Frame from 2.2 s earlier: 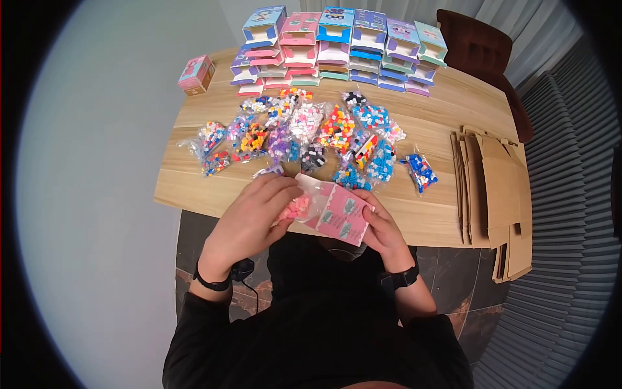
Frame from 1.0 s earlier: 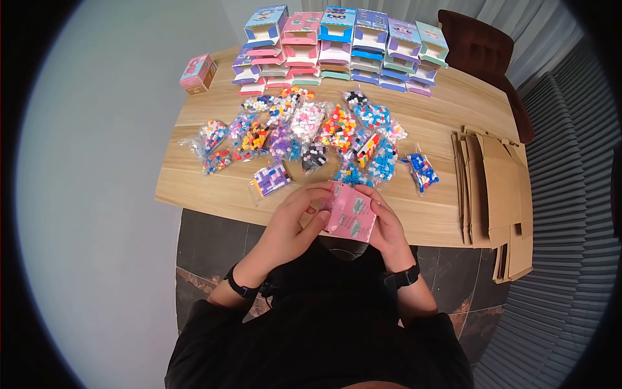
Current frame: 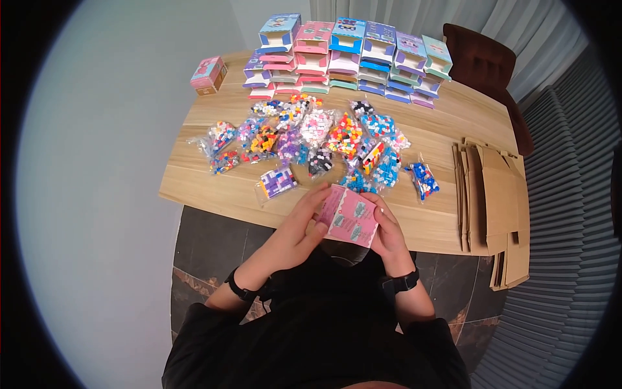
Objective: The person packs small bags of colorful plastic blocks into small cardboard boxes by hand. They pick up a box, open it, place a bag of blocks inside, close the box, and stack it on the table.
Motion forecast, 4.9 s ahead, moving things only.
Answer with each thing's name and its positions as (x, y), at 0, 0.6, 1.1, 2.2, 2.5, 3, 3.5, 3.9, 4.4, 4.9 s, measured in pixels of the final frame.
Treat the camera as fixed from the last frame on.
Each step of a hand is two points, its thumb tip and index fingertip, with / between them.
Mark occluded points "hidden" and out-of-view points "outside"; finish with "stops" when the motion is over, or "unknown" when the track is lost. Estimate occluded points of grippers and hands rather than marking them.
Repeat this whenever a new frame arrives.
pink cardboard box: (348, 216) (332, 194) (335, 198) (221, 131) (191, 73) (199, 58) (206, 61) (204, 62) (206, 61) (202, 64)
left hand: (327, 226)/(330, 192) (320, 205)/(321, 165) (318, 221)/(291, 166) (216, 153)/(201, 142) (189, 78)/(179, 82) (203, 60)/(185, 63) (210, 72)/(189, 65) (209, 74)/(187, 66) (209, 74)/(188, 63) (213, 103)/(206, 85)
right hand: (379, 208)/(362, 195) (371, 178)/(345, 171) (368, 196)/(354, 172) (346, 224)/(339, 214) (344, 229)/(339, 217) stops

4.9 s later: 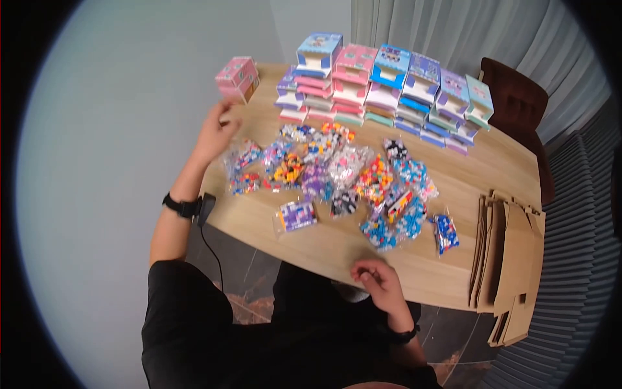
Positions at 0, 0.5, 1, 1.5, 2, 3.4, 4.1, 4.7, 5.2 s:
purple cardboard box: (289, 87) (289, 87) (289, 87) (289, 87) (289, 85) (337, 275) (361, 269) stops
bag of multicolored blocks: (245, 155) (245, 155) (245, 155) (245, 155) (245, 155) (245, 155) (245, 155) (242, 154) (221, 144)
left hand: (239, 122)/(234, 100) (294, 236)/(290, 214) (287, 215)/(287, 197) (280, 100)/(285, 111) (277, 90)/(280, 106) (312, 266)/(317, 259) (247, 186)/(243, 179) (236, 164)/(220, 158) (212, 145)/(202, 135)
right hand: (363, 276)/(357, 266) (362, 273)/(357, 264) (363, 274)/(357, 265) (363, 277)/(357, 269) (363, 277)/(357, 268) (372, 275)/(367, 252) (391, 260)/(377, 244) (387, 263)/(373, 246) (387, 265)/(378, 244)

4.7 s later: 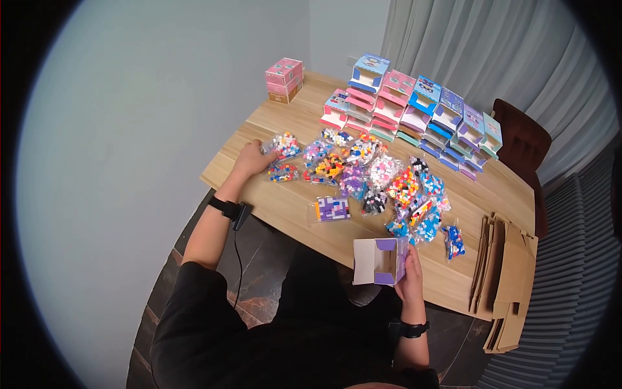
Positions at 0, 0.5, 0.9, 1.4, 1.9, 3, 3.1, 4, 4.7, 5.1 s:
purple cardboard box: (384, 262) (385, 261) (394, 252) (448, 185) (448, 184) (441, 186) (440, 187) (444, 189) stops
bag of multicolored blocks: (283, 146) (267, 132) (351, 132) (433, 105) (445, 139) (446, 154) (444, 156) (446, 161) (446, 169) (446, 174)
left hand: (278, 153)/(259, 146) (259, 130)/(250, 119) (326, 126)/(321, 99) (408, 110)/(399, 71) (418, 148)/(429, 124) (417, 173)/(426, 158) (414, 176)/(424, 160) (415, 187)/(441, 160) (406, 192)/(432, 176) (413, 190)/(432, 180)
right hand: (413, 255)/(399, 242) (411, 257)/(402, 241) (419, 256)/(412, 235) (463, 202)/(458, 184) (454, 199)/(449, 180) (444, 204)/(441, 183) (443, 205)/(441, 183) (444, 208)/(445, 182) (443, 214)/(443, 184) (441, 215)/(442, 186)

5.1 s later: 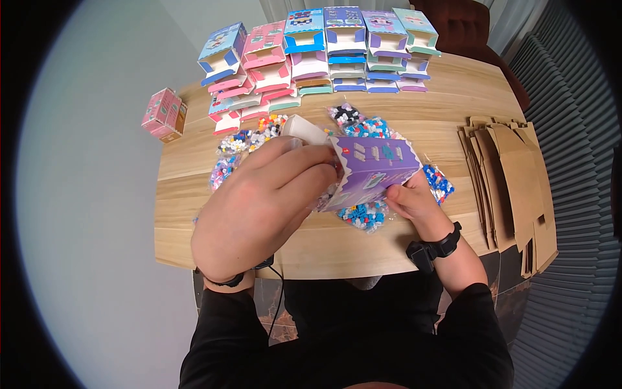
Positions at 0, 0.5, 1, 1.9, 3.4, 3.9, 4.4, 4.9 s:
purple cardboard box: (371, 170) (374, 167) (368, 173) (373, 169) (372, 160) (368, 169) (367, 167) (325, 214)
bag of multicolored blocks: (328, 176) (325, 168) (330, 179) (345, 167) (354, 158) hidden hidden hidden
left hand: (312, 199)/(329, 174) (317, 207)/(338, 150) (319, 198)/(341, 144) (329, 193)/(349, 159) (317, 156)/(312, 123) (333, 185)/(332, 170) (354, 224)/(358, 177) (301, 253)/(302, 197)
right hand: (389, 191)/(375, 139) (399, 165)/(370, 141) (387, 178)/(362, 152) (397, 174)/(363, 153) (398, 174)/(370, 144) (389, 183)/(362, 151) (389, 175)/(358, 151) (406, 195)/(340, 166)

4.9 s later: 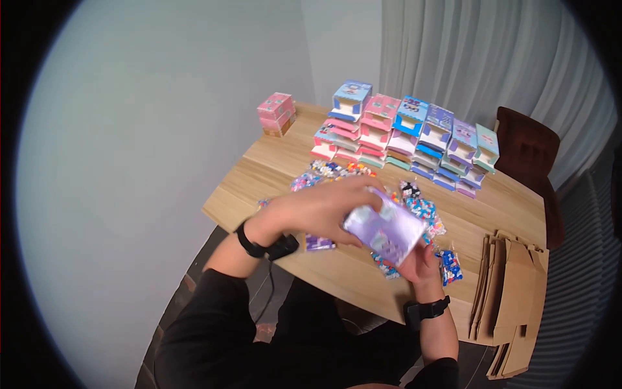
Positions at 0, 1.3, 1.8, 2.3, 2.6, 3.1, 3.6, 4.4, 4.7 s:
purple cardboard box: (386, 228) (275, 95) stops
pink and blue cat-print box: (326, 140) (326, 140) (326, 140) (326, 142) (328, 144) (298, 133) (321, 212) (359, 288) (372, 281)
left hand: (360, 244)/(382, 210) (280, 107)/(260, 92) (276, 108)/(259, 88) (318, 146)/(319, 127) (324, 147)/(324, 132) (285, 138)/(287, 128) (293, 216)/(305, 204) (309, 251)/(310, 234) (315, 251)/(309, 228)
right hand: (431, 245)/(398, 215) (424, 252)/(383, 236) (422, 253)/(384, 237) (420, 253)/(382, 237) (423, 253)/(383, 237) (428, 256)/(385, 239) (414, 255)/(372, 240) (388, 276)/(374, 265) (399, 273)/(385, 261)

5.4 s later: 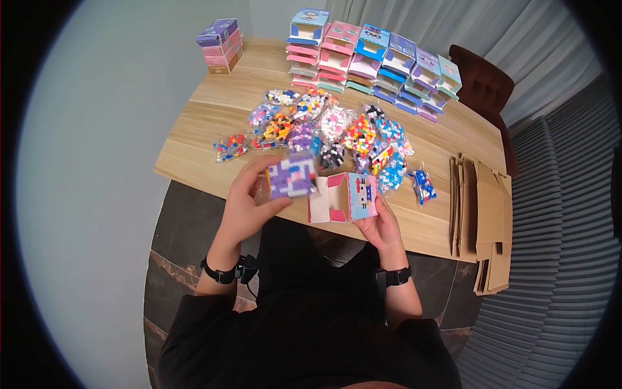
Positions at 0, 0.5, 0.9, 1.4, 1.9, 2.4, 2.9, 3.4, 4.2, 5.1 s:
pink and blue cat-print box: (351, 197) (357, 194) (365, 193) (368, 196) (376, 191) (376, 202) (374, 198) (369, 203) (373, 198) (381, 197)
bag of purple and white assembled blocks: (291, 176) (315, 188) (325, 185) (332, 191) (367, 190) (354, 196) (357, 196) (348, 197) (336, 197) hidden
left hand: (288, 201)/(278, 159) (309, 209)/(318, 168) (320, 206)/(328, 164) (330, 215)/(339, 174) (358, 219)/(374, 181) (362, 227)/(362, 217) (357, 221)/(356, 212) (337, 194)/(344, 180) (327, 191)/(325, 175) (339, 195)/(341, 186)
right hand: (378, 197)/(366, 181) (378, 200)/(367, 183) (383, 200)/(370, 182) (384, 201)/(370, 183) (390, 198)/(374, 181) (390, 202)/(373, 182) (389, 199)/(373, 181) (374, 212)/(364, 189) stops

